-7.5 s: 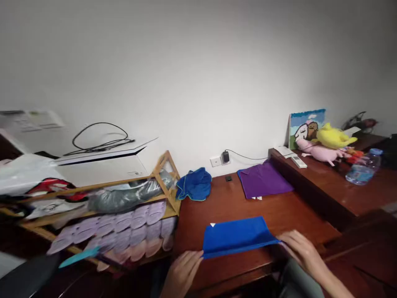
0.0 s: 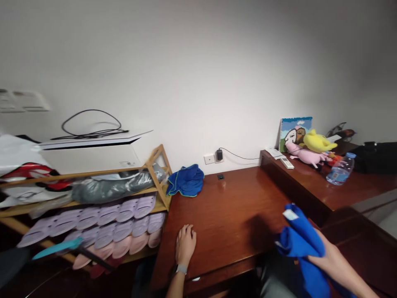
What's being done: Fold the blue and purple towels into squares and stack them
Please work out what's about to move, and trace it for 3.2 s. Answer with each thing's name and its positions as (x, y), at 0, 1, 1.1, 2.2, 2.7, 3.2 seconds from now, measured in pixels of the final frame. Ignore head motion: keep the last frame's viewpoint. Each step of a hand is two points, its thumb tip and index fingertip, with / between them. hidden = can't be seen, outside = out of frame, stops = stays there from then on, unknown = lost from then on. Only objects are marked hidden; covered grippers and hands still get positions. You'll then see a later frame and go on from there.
blue towel with white tag: hidden (197, 183) (197, 183) hidden (182, 178) (198, 231)

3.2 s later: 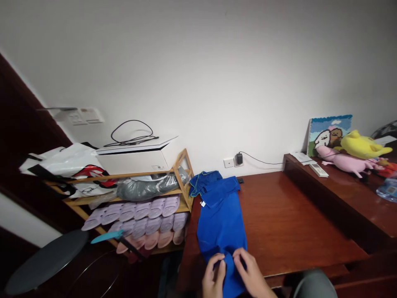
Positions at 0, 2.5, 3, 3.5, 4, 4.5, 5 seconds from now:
blue towel with white tag: (222, 236) hidden (304, 258) (274, 246) (245, 201) (246, 232) (251, 238)
left hand: (226, 262)/(228, 259) (228, 215)/(232, 207) (234, 276)/(243, 271) (184, 224)/(181, 224) (176, 196)/(174, 195) (191, 260)/(192, 259) (189, 275)/(192, 278)

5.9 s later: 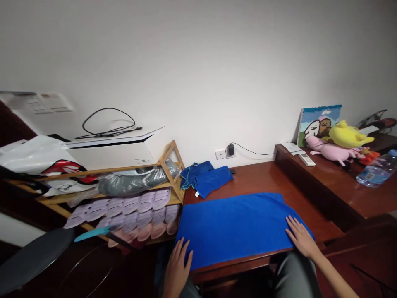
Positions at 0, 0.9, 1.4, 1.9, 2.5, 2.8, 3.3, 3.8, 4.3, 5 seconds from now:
left hand: (189, 253)/(188, 243) (188, 253)/(188, 238) (190, 236)/(190, 228) (196, 216)/(194, 208) (201, 213)/(200, 204) (201, 212)/(199, 203) (200, 211)/(196, 203) (198, 211)/(196, 203) (199, 210)/(196, 202) (194, 207)/(193, 201)
right hand: (287, 230)/(285, 219) (273, 205)/(273, 195) (273, 204)/(273, 194) (272, 201)/(273, 193) (215, 211)/(216, 202) (261, 198)/(264, 191) (274, 196)/(278, 190) (205, 213)/(206, 204) (261, 199)/(262, 191) (265, 198)/(268, 190)

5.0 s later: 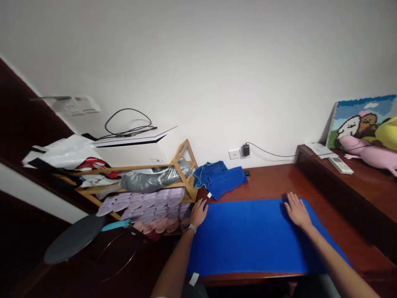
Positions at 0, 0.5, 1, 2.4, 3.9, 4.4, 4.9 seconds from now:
left hand: (207, 206)/(206, 201) (204, 212)/(204, 204) (204, 212)/(204, 204) (213, 238)/(214, 225) (207, 231)/(208, 220) stops
right hand: (284, 205)/(287, 196) (218, 219)/(218, 208) (229, 210)/(232, 201) (224, 235)/(225, 221) (264, 223)/(265, 210) (268, 216)/(269, 205) (296, 209)/(297, 200)

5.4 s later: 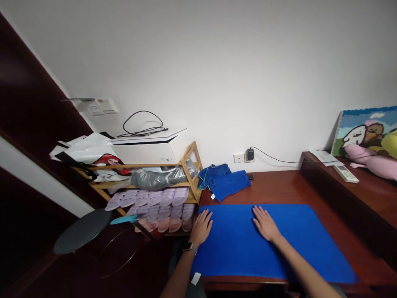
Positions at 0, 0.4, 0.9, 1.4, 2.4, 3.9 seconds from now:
left hand: (211, 221)/(212, 212) (214, 219)/(215, 209) (215, 218)/(215, 208) (214, 220)/(215, 210) (208, 239)/(208, 227) (215, 213)/(212, 204)
right hand: (254, 219)/(253, 209) (225, 221)/(226, 211) (297, 211)/(300, 203) (267, 222)/(267, 210) unknown

